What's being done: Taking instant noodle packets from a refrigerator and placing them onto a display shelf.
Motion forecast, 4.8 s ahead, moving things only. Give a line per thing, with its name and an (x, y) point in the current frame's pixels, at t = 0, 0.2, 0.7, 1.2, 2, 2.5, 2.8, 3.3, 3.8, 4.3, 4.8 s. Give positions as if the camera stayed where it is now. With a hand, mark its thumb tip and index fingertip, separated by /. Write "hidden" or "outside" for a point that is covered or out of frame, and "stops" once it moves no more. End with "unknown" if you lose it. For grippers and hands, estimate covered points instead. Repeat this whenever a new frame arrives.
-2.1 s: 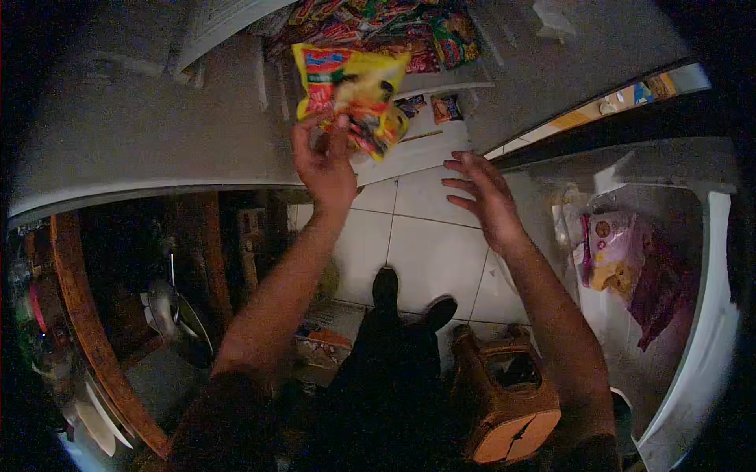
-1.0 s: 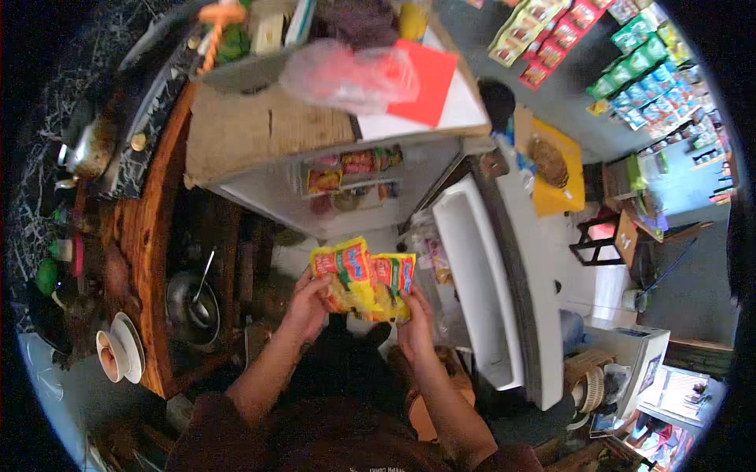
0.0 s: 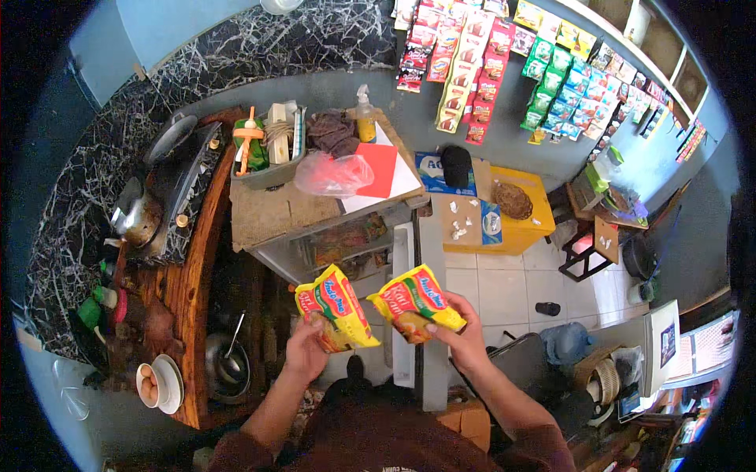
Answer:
yellow Indomie noodle packet: (335, 310) (336, 305) (316, 286) (326, 254) (500, 246) (508, 208) (531, 182) (581, 176) (601, 155) (622, 118) (659, 99)
yellow Indomie noodle packet: (417, 306) (419, 301) (394, 297) (380, 283) (527, 278) (553, 229) (578, 207) (621, 204) (640, 171) (651, 136) (676, 118)
left hand: (318, 322)/(325, 301) (326, 314)/(326, 296) (304, 294)/(303, 276) (318, 265)/(317, 248) (498, 261)/(494, 241) (520, 214)/(514, 199) (541, 182)/(536, 167) (593, 176)/(588, 163) (609, 152)/(604, 142) (629, 117)/(625, 103) (666, 104)/(666, 88)
right hand: (427, 327)/(438, 294) (433, 319)/(441, 296) (410, 309)/(410, 295) (401, 294)/(402, 277) (547, 279)/(538, 271) (571, 229)/(562, 226) (595, 211)/(588, 209) (634, 211)/(629, 208) (649, 175)/(647, 173) (659, 139)/(659, 136) (684, 124)/(685, 117)

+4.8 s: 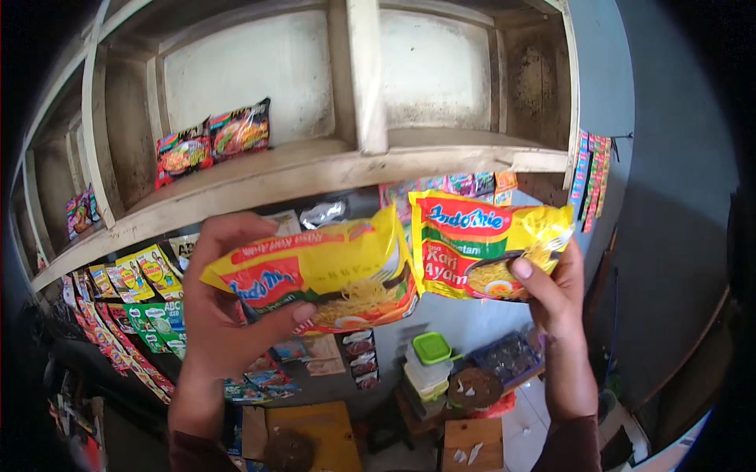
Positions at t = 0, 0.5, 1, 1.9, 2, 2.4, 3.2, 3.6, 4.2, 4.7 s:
yellow Indomie noodle packet: (325, 277) (462, 83) (380, 110) (371, 122) hidden hidden hidden hidden hidden hidden
yellow Indomie noodle packet: (487, 248) (555, 89) (462, 89) (410, 106) (404, 106) (388, 108) (380, 107) (380, 107) hidden hidden
left hand: (311, 308)/(272, 232) (440, 78)/(442, 46) (362, 96)/(362, 82) (387, 101)/(394, 60) (390, 112)/(398, 63) (373, 126)/(378, 85) (406, 130)/(428, 88) (346, 398)/(333, 381) outside unknown
right hand: (514, 262)/(525, 213) (574, 90)/(572, 84) (484, 84)/(480, 69) (429, 99)/(430, 90) (421, 98)/(423, 90) (407, 111)/(402, 85) (476, 124)/(468, 104) (518, 332)/(503, 326) outside outside

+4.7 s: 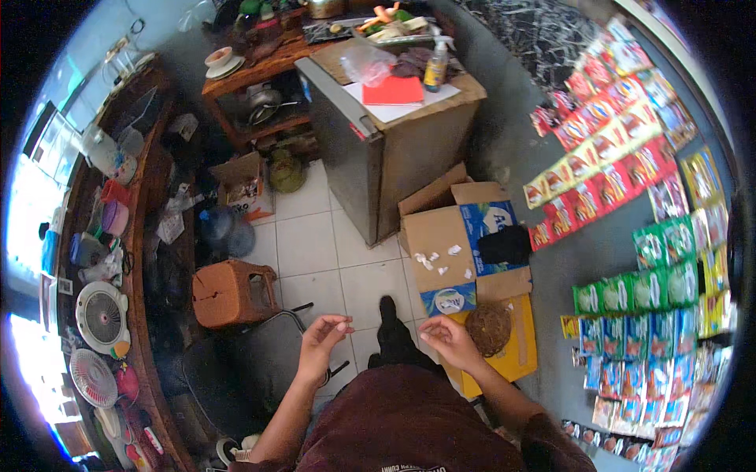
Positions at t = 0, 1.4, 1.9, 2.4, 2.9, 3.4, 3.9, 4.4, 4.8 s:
gray refrigerator door: (339, 147) (344, 126) (339, 126) (340, 130) (313, 149) (303, 182) (299, 202) (327, 233) (327, 233)
left hand: (344, 324)/(345, 320) (303, 85)/(305, 71) (307, 92)/(317, 72) (302, 96)/(311, 77) (251, 135)/(266, 118) (219, 179)/(245, 173) (229, 192)/(242, 188) (310, 172)/(309, 177) (363, 155)/(362, 165)
right hand: (421, 338)/(421, 329) (317, 97)/(331, 79) (312, 90)/(329, 80) (313, 86)/(326, 87) (272, 117)/(287, 116) (251, 152)/(265, 149) (246, 187)/(265, 172) (261, 168)/(269, 166) (299, 167)/(308, 163)

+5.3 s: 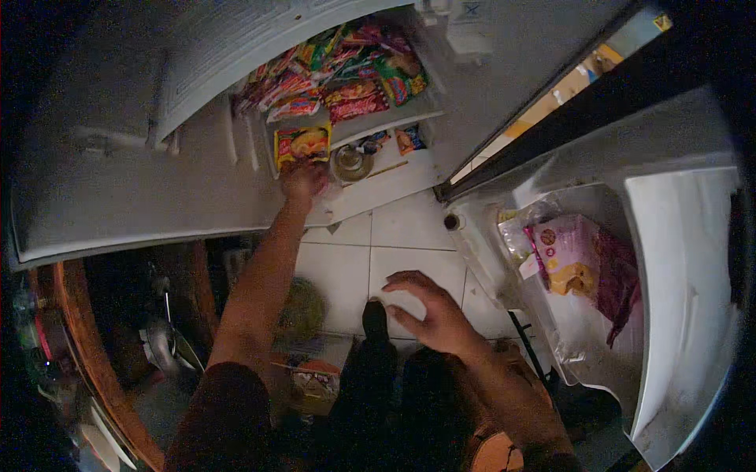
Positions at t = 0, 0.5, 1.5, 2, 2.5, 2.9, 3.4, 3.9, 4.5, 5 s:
yellow Indomie noodle packet: (302, 144) (409, 202) (430, 256) (448, 302) (491, 364) hidden hidden hidden hidden hidden
green Indomie noodle packet: (403, 78) (403, 78) (395, 85) (369, 219) (353, 324) (312, 442) hidden hidden hidden hidden
left hand: (311, 157)/(315, 160) (388, 225)/(386, 218) (386, 78)/(377, 71) (352, 213)/(356, 199) (340, 329)/(335, 298) (294, 434)/(286, 378) unknown
right hand: (394, 309)/(392, 289) (433, 230)/(438, 219) (448, 282)/(453, 255) (473, 314)/(472, 279) (519, 347)/(506, 311) outside/(559, 428) unknown

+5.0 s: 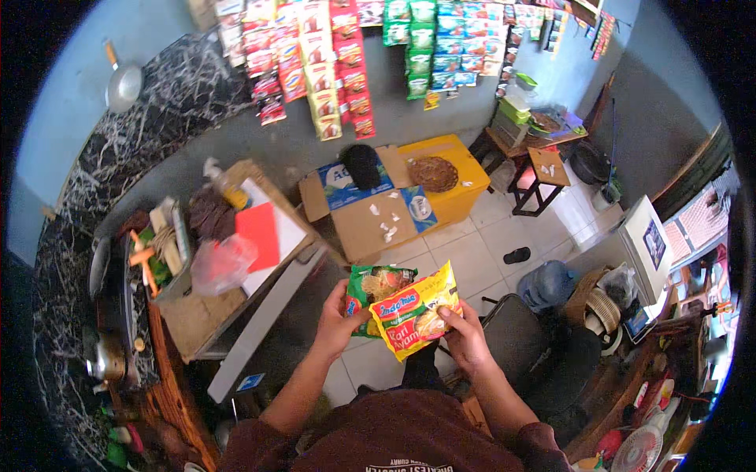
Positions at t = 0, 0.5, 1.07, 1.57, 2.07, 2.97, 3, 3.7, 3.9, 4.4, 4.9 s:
yellow Indomie noodle packet: (416, 312) (495, 225) (508, 160) (550, 133) (559, 101) (548, 54) (548, 53) (578, 8) outside outside outside
green Indomie noodle packet: (378, 290) (456, 206) (504, 144) (548, 117) (558, 83) (565, 63) (566, 63) (599, 13) outside outside outside
left hand: (371, 307)/(361, 282) (454, 219)/(438, 197) (501, 154)/(499, 142) (548, 124)/(545, 116) (558, 88)/(553, 81) (554, 52)/(547, 46) (554, 51)/(547, 45) (586, 9)/outside outside outside outside
right hand: (444, 308)/(436, 296) (519, 221)/(510, 216) (528, 158)/(521, 155) (567, 132)/(560, 130) (574, 100)/(568, 98) (575, 67)/(576, 66) (575, 66)/(579, 66) (606, 20)/(603, 13) outside outside outside

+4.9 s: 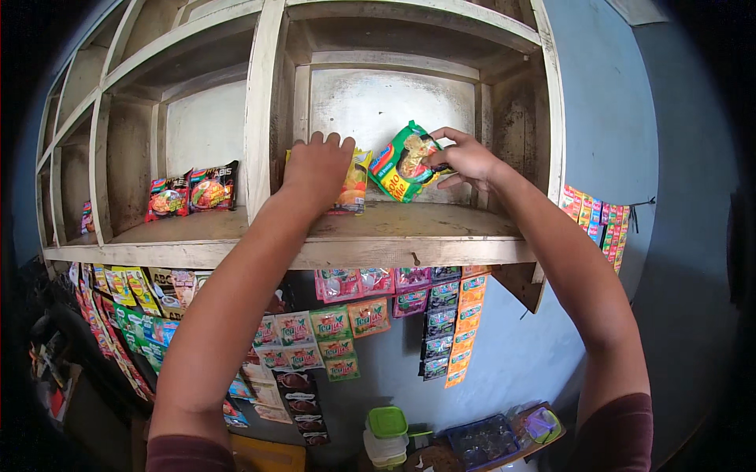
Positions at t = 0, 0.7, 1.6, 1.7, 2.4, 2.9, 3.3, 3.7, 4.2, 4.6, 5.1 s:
yellow Indomie noodle packet: (346, 181) (350, 181) (349, 181) (350, 181) (355, 180) (325, 192) (325, 192) (325, 192) hidden hidden hidden
green Indomie noodle packet: (409, 163) (399, 180) (388, 184) (393, 183) (398, 181) (398, 181) (398, 181) hidden hidden hidden hidden
left hand: (324, 171)/(337, 150) (326, 165)/(335, 144) (339, 173)/(338, 149) (343, 179)/(339, 151) (351, 165)/(358, 145) (278, 435)/(278, 430) outside outside unknown
right hand: (427, 163)/(426, 144) (415, 189)/(427, 168) (403, 196)/(380, 162) (409, 192)/(386, 160) (428, 171)/(422, 143) (463, 410)/(459, 402) outside outside outside outside outside

